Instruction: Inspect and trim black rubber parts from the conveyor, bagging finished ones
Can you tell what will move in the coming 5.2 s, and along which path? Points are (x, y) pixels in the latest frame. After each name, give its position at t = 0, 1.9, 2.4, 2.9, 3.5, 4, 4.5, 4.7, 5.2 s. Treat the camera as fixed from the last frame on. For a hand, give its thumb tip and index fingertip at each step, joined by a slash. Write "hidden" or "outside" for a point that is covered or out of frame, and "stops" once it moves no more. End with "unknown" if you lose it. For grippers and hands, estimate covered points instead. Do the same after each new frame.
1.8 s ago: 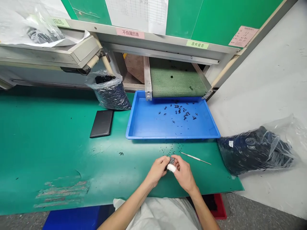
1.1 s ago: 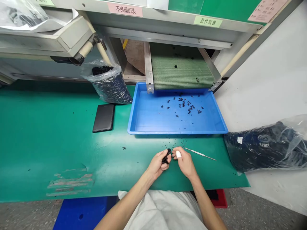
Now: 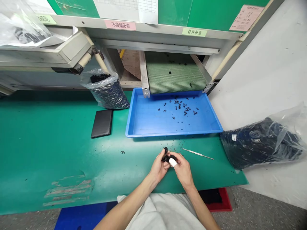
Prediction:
handful of black rubber parts: (166, 156) hidden (178, 157) (178, 160) (172, 160) (175, 162) (172, 155) (174, 156) (173, 160)
stack of black rubber discs: (173, 158) (202, 154) hidden hidden hidden hidden hidden hidden hidden
right hand: (172, 160)/(169, 153) (202, 158)/(203, 150) (288, 142)/(288, 129) (183, 161)/(180, 160) (178, 165)/(178, 163) (179, 158)/(179, 157) (183, 159)/(178, 156) (178, 162)/(171, 155) (182, 159)/(179, 156)

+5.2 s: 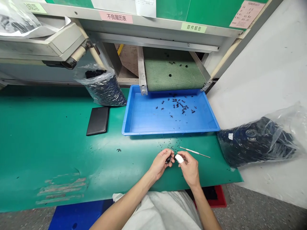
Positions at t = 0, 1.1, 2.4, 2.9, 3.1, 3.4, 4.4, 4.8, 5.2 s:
left hand: (173, 150)/(174, 154) (171, 149)/(173, 149) (174, 153)/(174, 155) (174, 153)/(173, 157) (170, 148)/(174, 154) (167, 146)/(173, 151) (175, 156)/(174, 160) (174, 157)/(172, 164) (171, 150)/(173, 152)
right hand: (179, 157)/(176, 154) (183, 159)/(177, 154) (181, 161)/(175, 155) (177, 162)/(175, 154) (177, 161)/(176, 154) (175, 160)/(172, 151) (176, 165)/(174, 160) (176, 163)/(175, 162) (182, 154)/(178, 151)

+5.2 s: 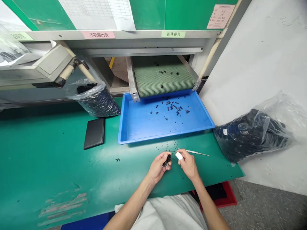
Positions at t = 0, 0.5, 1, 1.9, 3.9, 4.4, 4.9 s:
handful of black rubber parts: (167, 160) (165, 157) (164, 159) (174, 163) hidden (271, 156) hidden
left hand: (168, 154)/(171, 155) (159, 148)/(166, 150) (161, 149)/(164, 151) (173, 157)/(173, 161) (190, 165)/(193, 159) unknown
right hand: (180, 156)/(176, 154) (176, 161)/(172, 160) (176, 172)/(168, 172) (177, 165)/(173, 161) unknown

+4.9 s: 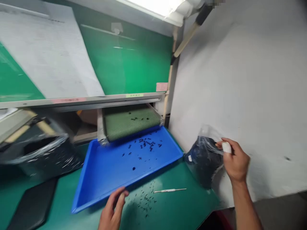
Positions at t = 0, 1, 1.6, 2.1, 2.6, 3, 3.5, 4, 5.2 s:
thin metal trimming tool: (170, 190) (172, 192) (163, 205) (160, 212) (161, 208) (161, 209) (163, 209) (153, 219) (178, 194)
small round black rubber part: (134, 169) (134, 163) (138, 200) (134, 208) (136, 209) (136, 207) (137, 207) (137, 202) hidden
left hand: (127, 193)/(128, 189) (134, 164)/(135, 162) (137, 201)/(140, 195) (132, 208)/(136, 202) (133, 207)/(139, 205) (133, 206)/(139, 203) (134, 207)/(139, 206) (136, 199)/(135, 197) (152, 140)/(152, 140)
right hand: (226, 145)/(222, 139) (169, 192)/(161, 191) (155, 201)/(149, 200) (152, 209)/(144, 208) (152, 209)/(141, 208) (154, 209)/(142, 207) (155, 210)/(142, 208) (145, 206)/(138, 206) (170, 193)/(166, 187)

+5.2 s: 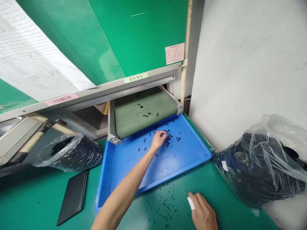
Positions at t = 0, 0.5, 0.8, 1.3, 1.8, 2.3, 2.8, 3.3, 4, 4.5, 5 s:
thin metal trimming tool: (205, 209) (205, 210) (206, 216) outside outside outside outside outside (201, 212) hidden hidden
small round black rubber part: hidden (171, 139) (139, 205) outside hidden hidden hidden outside hidden hidden hidden
small round black rubber part: (141, 107) (141, 107) (141, 107) (141, 107) (141, 107) (141, 107) (141, 107) (141, 107) (141, 107) (148, 123) (157, 147)
left hand: (167, 135)/(167, 134) (169, 138)/(169, 137) (152, 175)/(155, 171) (138, 229)/(146, 219) outside outside/(143, 224) outside (148, 225)/(150, 206) (129, 172)/(131, 171) (142, 111)/(142, 111) (155, 149)/(154, 147)
right hand: (194, 204)/(188, 194) (194, 203)/(188, 193) (196, 205)/(185, 192) outside/(156, 226) outside outside outside (165, 217)/(160, 216) (190, 208)/(180, 202) unknown

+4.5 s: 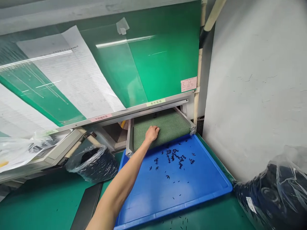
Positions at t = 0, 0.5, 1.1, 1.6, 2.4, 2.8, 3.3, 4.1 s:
small round black rubber part: (163, 142) (171, 167) outside outside outside outside outside outside
left hand: (159, 129)/(159, 129) (170, 169)/(169, 166) outside outside outside outside outside outside

